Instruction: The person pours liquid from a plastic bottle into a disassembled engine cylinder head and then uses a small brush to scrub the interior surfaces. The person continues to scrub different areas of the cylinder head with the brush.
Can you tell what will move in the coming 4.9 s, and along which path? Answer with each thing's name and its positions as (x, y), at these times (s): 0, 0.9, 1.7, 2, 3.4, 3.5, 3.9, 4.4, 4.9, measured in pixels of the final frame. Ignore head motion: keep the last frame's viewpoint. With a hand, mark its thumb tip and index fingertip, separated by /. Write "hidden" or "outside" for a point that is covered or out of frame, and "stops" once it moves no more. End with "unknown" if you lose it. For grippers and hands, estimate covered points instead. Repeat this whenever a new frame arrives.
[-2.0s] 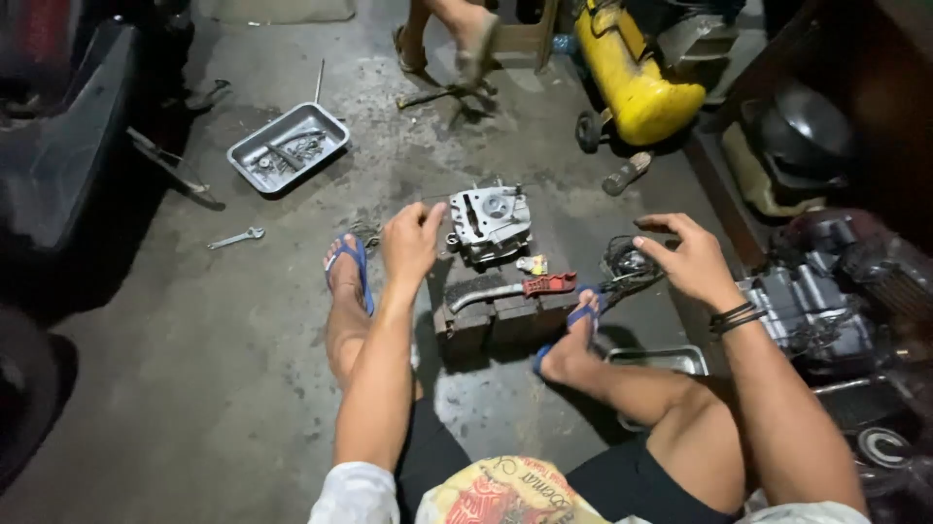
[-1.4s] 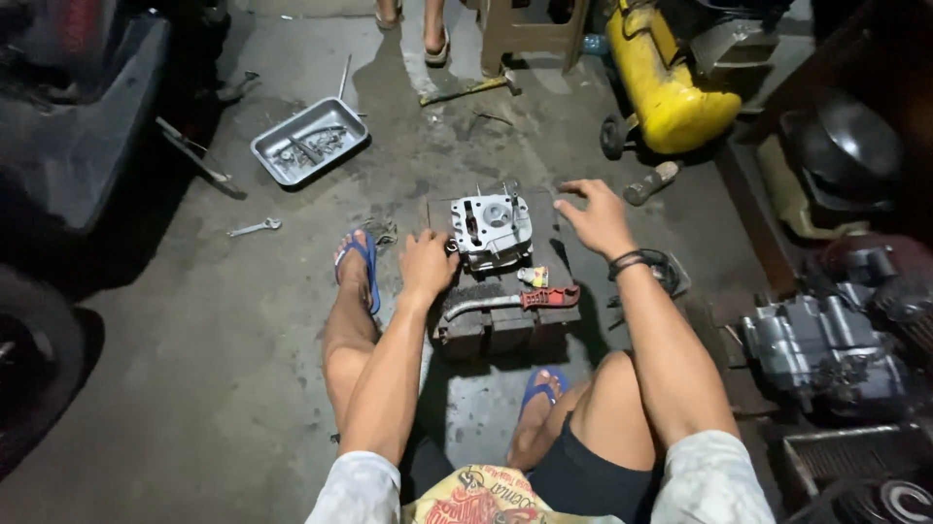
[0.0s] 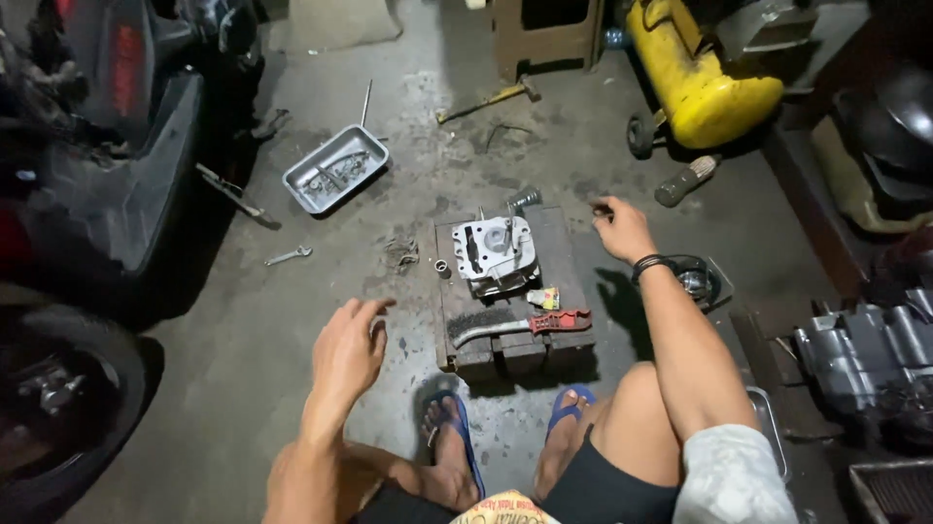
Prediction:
clear plastic bottle with blue cap and green liquid: (523, 199) (523, 199) (523, 199) (484, 186) (797, 227) (808, 236) (777, 230) (809, 207) (743, 195)
left hand: (380, 330)/(390, 308) (417, 222)/(410, 223) (444, 200)/(443, 200) (444, 203)/(443, 201) (660, 289)/(662, 282) (666, 309)/(646, 309) (620, 324)/(625, 317) (597, 323)/(598, 290) (594, 316)/(594, 290)
right hand: (595, 221)/(595, 205) (535, 234)/(538, 211) (506, 221)/(492, 195) (515, 231)/(513, 219) (758, 267)/(801, 252) (761, 274)/(804, 260) (731, 251)/(789, 255) (753, 239)/(803, 233) (683, 239)/(749, 225)

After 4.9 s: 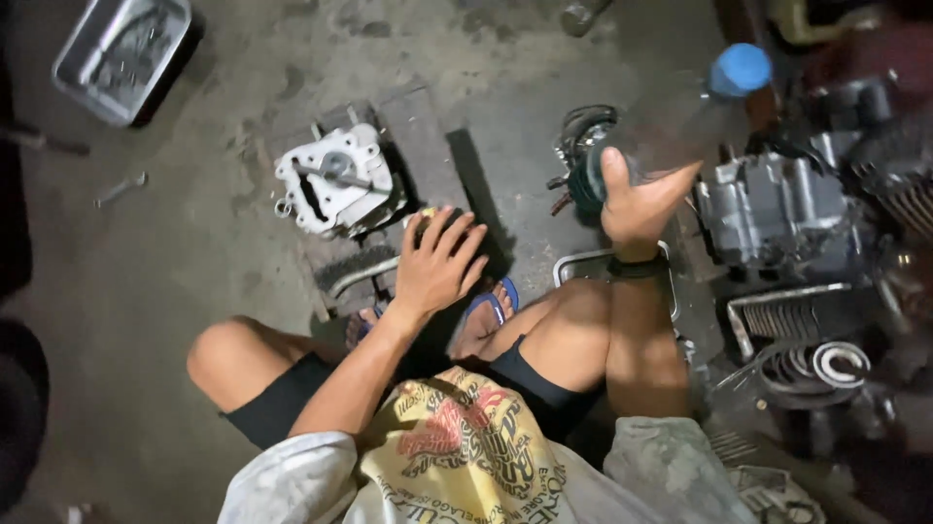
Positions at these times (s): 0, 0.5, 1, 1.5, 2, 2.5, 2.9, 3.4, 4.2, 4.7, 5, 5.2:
clear plastic bottle with blue cap and green liquid: (666, 131) (618, 117) (522, 121) (503, 125) (514, 148) (534, 134) (529, 125) (502, 73) (412, 97) (410, 101) (439, 76) (460, 60)
left hand: (486, 256)/(484, 224) (468, 259)/(466, 239) (374, 281)/(378, 262) (337, 279)/(318, 258) (354, 262)/(334, 244) (362, 260)/(340, 237) (362, 256)/(337, 233) (363, 255)/(343, 230) stops
right hand: (597, 145)/(686, 119) (581, 140)/(644, 106) (516, 136)/(555, 85) (525, 148)/(524, 96) (530, 159)/(532, 115) (545, 138)/(557, 99) (530, 129)/(552, 109) (494, 93)/(540, 50) (415, 135)/(429, 75) (409, 140)/(436, 108) (448, 104)/(454, 83) (478, 109)/(494, 27)

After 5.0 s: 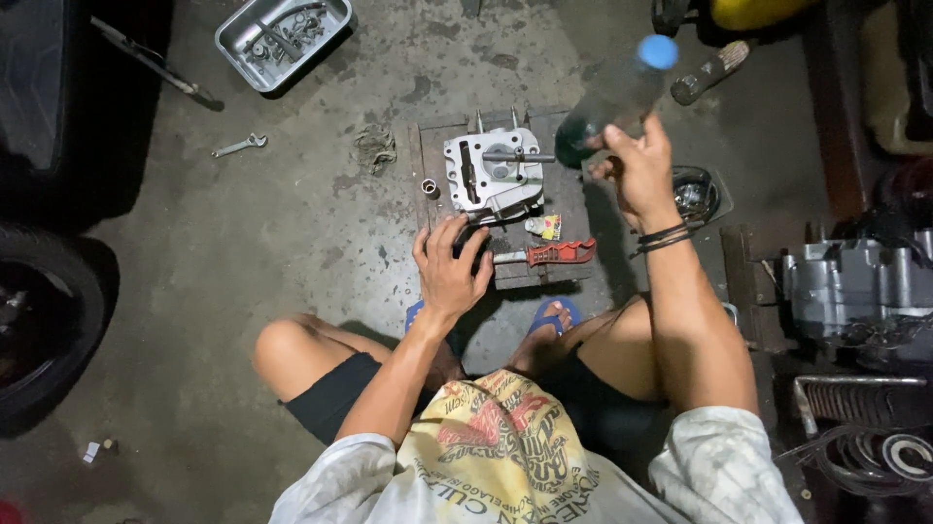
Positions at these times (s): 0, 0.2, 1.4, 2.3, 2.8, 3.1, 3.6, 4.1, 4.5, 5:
clear plastic bottle with blue cap and green liquid: (612, 105) (638, 94) (675, 85) (616, 86) (613, 83) (613, 84) (608, 83) (603, 86) (608, 86) (601, 106)
right hand: (611, 130)/(620, 113) (644, 139)/(669, 74) (649, 113)/(678, 84) (568, 137)/(598, 106) (560, 141)/(589, 115) (561, 141)/(590, 113) (560, 140)/(588, 115) (560, 141)/(587, 114) (565, 138)/(598, 106) (642, 99)/(621, 86)

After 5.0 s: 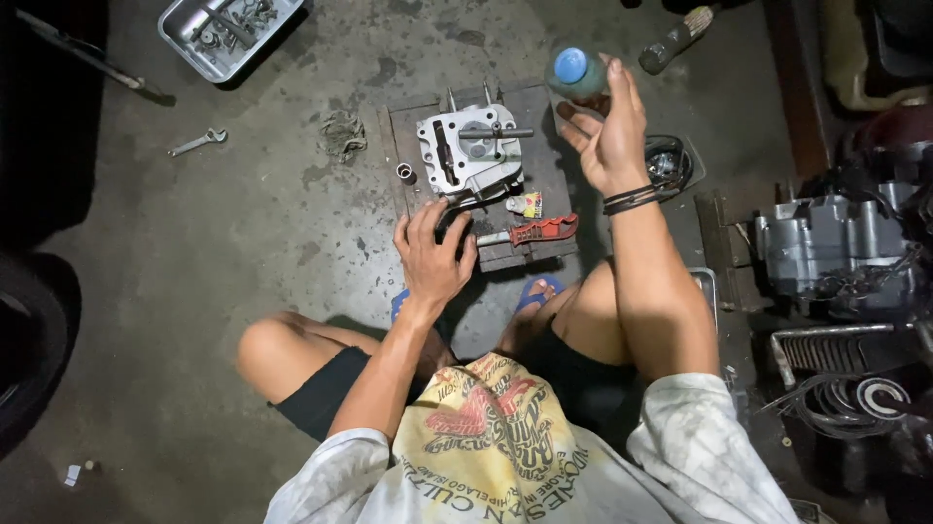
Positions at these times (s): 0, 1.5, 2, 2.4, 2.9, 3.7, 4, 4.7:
clear plastic bottle with blue cap and green liquid: (579, 77) (560, 86) (587, 70) (631, 52) (594, 32) (585, 50) (584, 69) (587, 80)
short dark gray rod-shaped tool: (496, 132) (496, 132) (496, 132) (496, 132) (502, 148) (505, 162) stops
left hand: (471, 234)/(465, 211) (473, 239)/(468, 220) (433, 176)/(421, 150) (390, 142)/(380, 126) (489, 135)/(490, 122) (457, 135)/(455, 123) (414, 117)/(413, 105) (413, 122)/(414, 119)
right hand: (621, 68)/(598, 56) (595, 101)/(592, 83) (648, 75)/(614, 70) (625, 60)/(652, 30) (571, 58)/(643, 8) (563, 70)/(647, 16) (570, 79)/(654, 31) (577, 86)/(668, 45)

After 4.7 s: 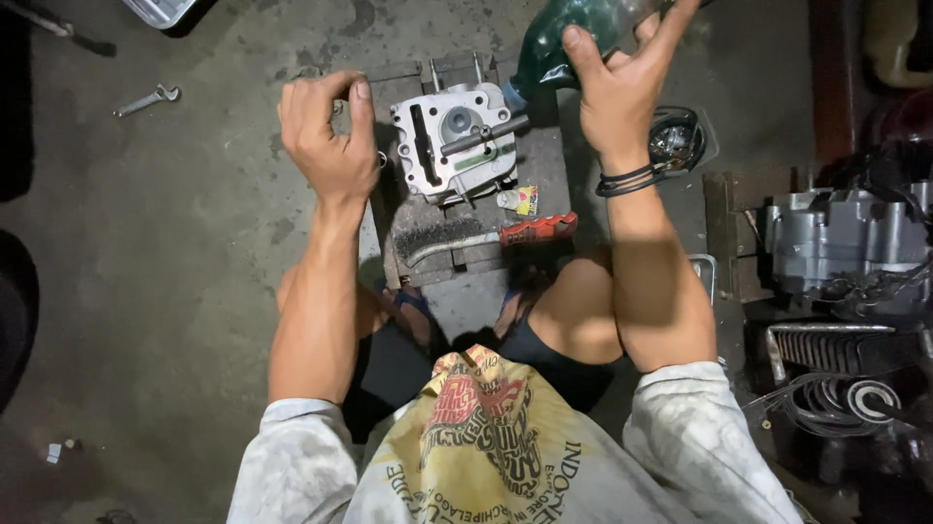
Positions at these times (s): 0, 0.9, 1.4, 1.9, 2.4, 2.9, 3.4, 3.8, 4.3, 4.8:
clear plastic bottle with blue cap and green liquid: (586, 29) (584, 35) (581, 36) (583, 28) (615, 24) (661, 18) (599, 149) (655, 35) outside outside
left hand: (361, 85)/(363, 81) (377, 91)/(375, 79) (376, 88)/(377, 81) (376, 88)/(376, 82) (390, 88)/(383, 84) (378, 90)/(376, 82) (357, 115)/(372, 95) (372, 100)/(365, 80) (356, 60)/(348, 33) (370, 70)/(361, 33)
right hand: (574, 36)/outside (567, 46)/outside (559, 47)/outside (563, 48)/outside (647, 26)/(614, 18) (663, 89)/(695, 44) (595, 165)/(616, 152) (651, 84)/(684, 13) outside (407, 11)/outside

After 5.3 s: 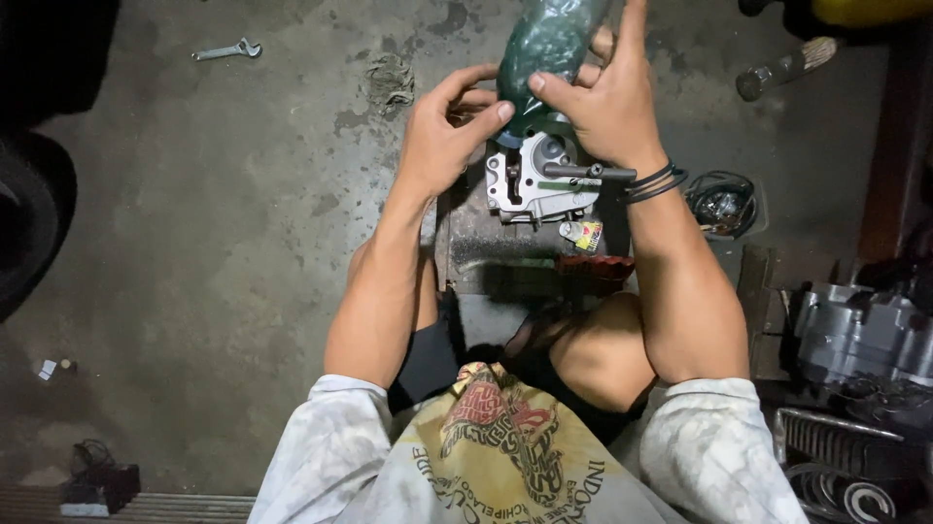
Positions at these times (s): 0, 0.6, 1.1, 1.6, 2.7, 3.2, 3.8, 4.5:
clear plastic bottle with blue cap and green liquid: (548, 51) (549, 55) (547, 56) (546, 56) (544, 48) (545, 47) (543, 52) (698, 134)
left hand: (507, 115)/(498, 74) (507, 125)/(500, 76) (506, 128)/(497, 75) (504, 128)/(496, 75) (502, 129)/(493, 78) (500, 130)/(493, 81) (496, 129)/(489, 81) (467, 99)/(465, 84)
right hand: (543, 84)/outside (536, 106)/outside (533, 105)/outside (532, 106)/outside (528, 105)/outside (527, 107)/outside (523, 104)/outside (711, 117)/(713, 128)

